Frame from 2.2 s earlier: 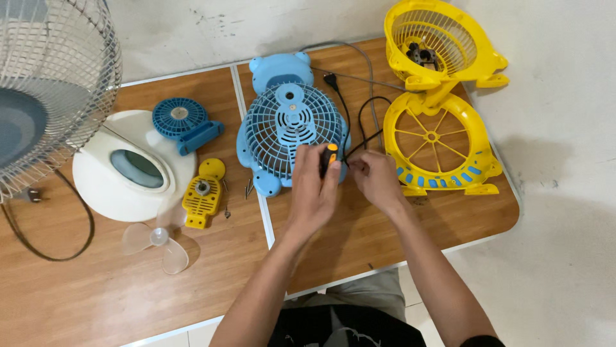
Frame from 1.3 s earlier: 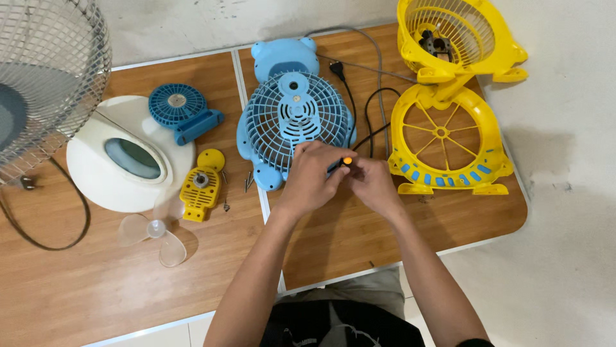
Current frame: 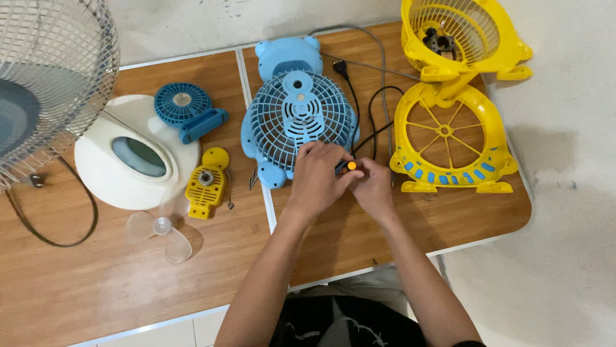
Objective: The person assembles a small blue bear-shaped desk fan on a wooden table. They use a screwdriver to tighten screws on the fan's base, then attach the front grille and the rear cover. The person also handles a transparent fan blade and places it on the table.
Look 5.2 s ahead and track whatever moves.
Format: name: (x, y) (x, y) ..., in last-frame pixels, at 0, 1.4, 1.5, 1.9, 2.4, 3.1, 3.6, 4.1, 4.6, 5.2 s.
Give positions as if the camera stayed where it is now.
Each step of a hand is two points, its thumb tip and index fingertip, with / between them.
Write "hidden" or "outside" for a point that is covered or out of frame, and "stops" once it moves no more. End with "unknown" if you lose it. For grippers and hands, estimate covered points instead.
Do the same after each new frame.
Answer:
left hand: (359, 176)/(347, 163) (349, 171)/(357, 159) (353, 173)/(357, 161) (360, 175)/(344, 164) (355, 175)/(355, 164) (351, 169)/(364, 156) (357, 171)/(344, 163) (353, 173)/(356, 163) (361, 166)/(355, 154) (351, 176)/(349, 161)

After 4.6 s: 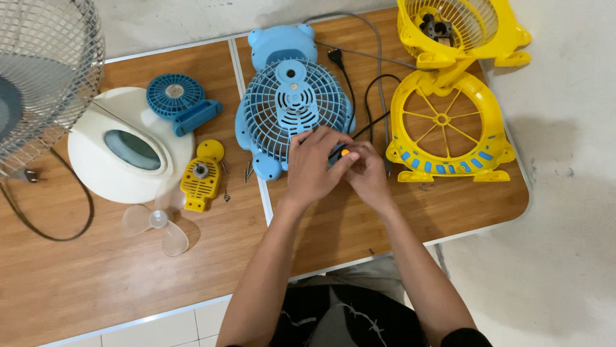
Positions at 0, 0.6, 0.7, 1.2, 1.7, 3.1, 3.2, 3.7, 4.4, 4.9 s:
left hand: (355, 155)/(349, 143) (346, 166)/(344, 151) (349, 164)/(340, 148) (342, 163)/(356, 146) (354, 161)/(337, 150) (344, 164)/(353, 144) (343, 160)/(355, 144) (351, 164)/(339, 151) (348, 162)/(347, 148) (342, 165)/(356, 144)

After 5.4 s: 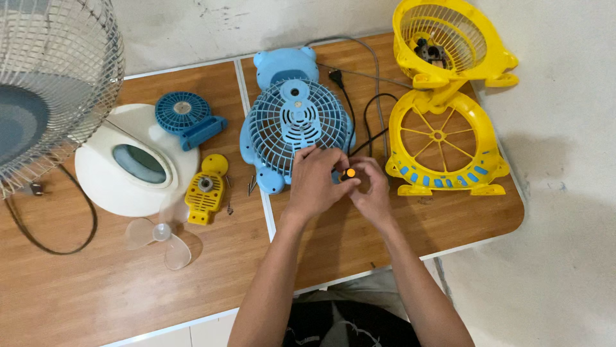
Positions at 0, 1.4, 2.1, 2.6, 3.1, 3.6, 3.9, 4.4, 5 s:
black screwdriver with orange cap: (348, 175) (347, 165) (348, 165) (346, 162) (366, 192) (362, 204) (365, 204) (406, 204) (414, 202)
small metal screw: hidden hidden hidden (360, 183) (368, 216) (368, 219) (375, 215) (428, 207) (427, 201)
left hand: (357, 184)/(344, 172) (345, 172)/(348, 156) (345, 165)/(346, 150) (343, 165)/(341, 149) (362, 195)/(372, 180) (359, 209)/(364, 198) (363, 210)/(367, 198) (405, 215)/(410, 200) (413, 211)/(418, 197)
right hand: (347, 183)/(349, 169) (360, 183)/(354, 169) (344, 181)/(350, 177) (361, 182)/(364, 178) (370, 216)/(372, 213) (370, 222)/(370, 219) (376, 215)/(377, 213) (430, 209)/(432, 204) (430, 203)/(433, 198)

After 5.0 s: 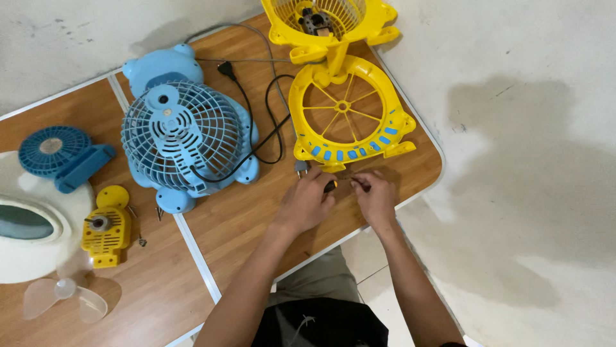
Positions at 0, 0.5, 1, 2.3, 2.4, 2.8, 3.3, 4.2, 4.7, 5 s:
black screwdriver with orange cap: (329, 187) (276, 157) (230, 157) hidden hidden (251, 161) (252, 157) (246, 157) stops
left hand: (330, 197)/(333, 181) (283, 163)/(280, 140) (238, 165)/(233, 143) (234, 166)/(246, 142) (235, 166)/(245, 139) (238, 165)/(246, 149) (247, 161)/(243, 148) (247, 162)/(240, 150) (242, 165)/(247, 145) (238, 163)/(243, 146)
right hand: (354, 181)/(356, 175) (294, 174)/(293, 166) (260, 160)/(256, 158) (255, 168)/(251, 155) (254, 166)/(253, 153) (256, 167)/(252, 156) (260, 166)/(252, 157) (252, 167)/(252, 154) (253, 163)/(252, 153) (253, 164)/(247, 154)

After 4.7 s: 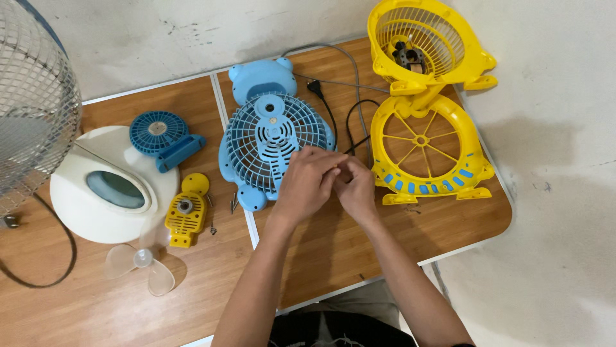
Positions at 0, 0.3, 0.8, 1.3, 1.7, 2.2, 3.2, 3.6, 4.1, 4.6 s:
left hand: (336, 173)/(344, 156) (332, 171)/(341, 156) (341, 173)/(330, 162) (335, 170)/(339, 157) (338, 166)/(339, 150) (335, 174)/(337, 159) (343, 175)/(331, 162) (329, 175)/(342, 154) (345, 175)/(332, 160) (341, 174)/(337, 159)

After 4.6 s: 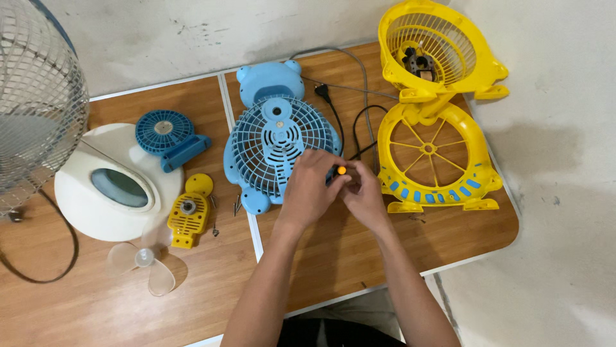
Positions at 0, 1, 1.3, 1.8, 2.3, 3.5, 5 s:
left hand: (347, 180)/(344, 165) (338, 177)/(345, 158) (338, 175)/(345, 157) (337, 179)/(347, 161) (331, 180)/(349, 166) (338, 179)/(346, 156) (340, 181)/(345, 155)

